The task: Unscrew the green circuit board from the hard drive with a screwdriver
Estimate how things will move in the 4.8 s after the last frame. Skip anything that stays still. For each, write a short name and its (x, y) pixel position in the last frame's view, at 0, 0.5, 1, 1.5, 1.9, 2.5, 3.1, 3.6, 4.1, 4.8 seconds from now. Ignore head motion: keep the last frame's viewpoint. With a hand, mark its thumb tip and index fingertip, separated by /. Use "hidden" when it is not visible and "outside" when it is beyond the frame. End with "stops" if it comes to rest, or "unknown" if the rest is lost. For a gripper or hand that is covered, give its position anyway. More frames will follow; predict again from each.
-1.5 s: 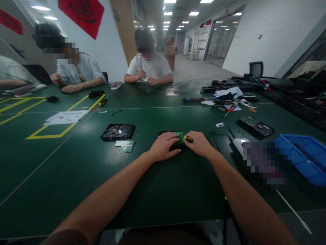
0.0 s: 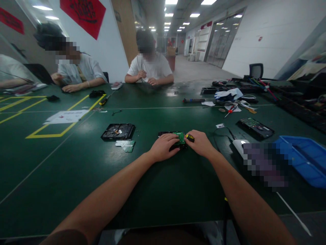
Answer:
yellow and black screwdriver: (190, 137) (188, 139) (187, 138) (188, 138) (189, 137) (204, 125) (207, 126) (204, 123) stops
right hand: (185, 138)/(186, 139) (184, 139)/(185, 140) (184, 139)/(185, 141) (184, 139)/(185, 140) (185, 137)/(185, 138) (201, 124)/(196, 125) (202, 122)/(198, 124) (199, 122)/(199, 119) (194, 125)/(200, 121) (194, 125)/(201, 121)

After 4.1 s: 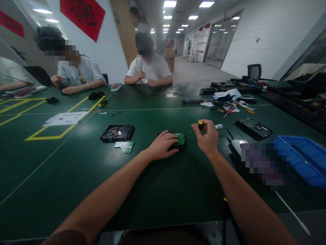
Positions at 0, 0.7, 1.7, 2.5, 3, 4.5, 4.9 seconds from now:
right hand: (194, 125)/(199, 122) (194, 125)/(201, 122) (195, 126)/(204, 114) (191, 129)/(200, 117) (191, 129)/(199, 117) (190, 129)/(197, 116) (190, 130)/(196, 117)

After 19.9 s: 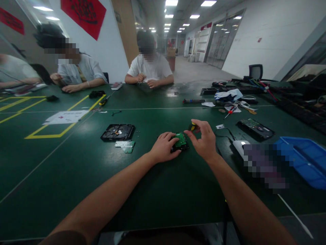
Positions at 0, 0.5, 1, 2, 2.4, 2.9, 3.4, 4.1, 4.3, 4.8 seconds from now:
right hand: (187, 131)/(191, 120) (191, 129)/(193, 117) (189, 130)/(193, 119) (189, 129)/(194, 118) (190, 129)/(193, 119) (189, 129)/(193, 119) (194, 128)/(195, 117) (191, 129)/(194, 118) stops

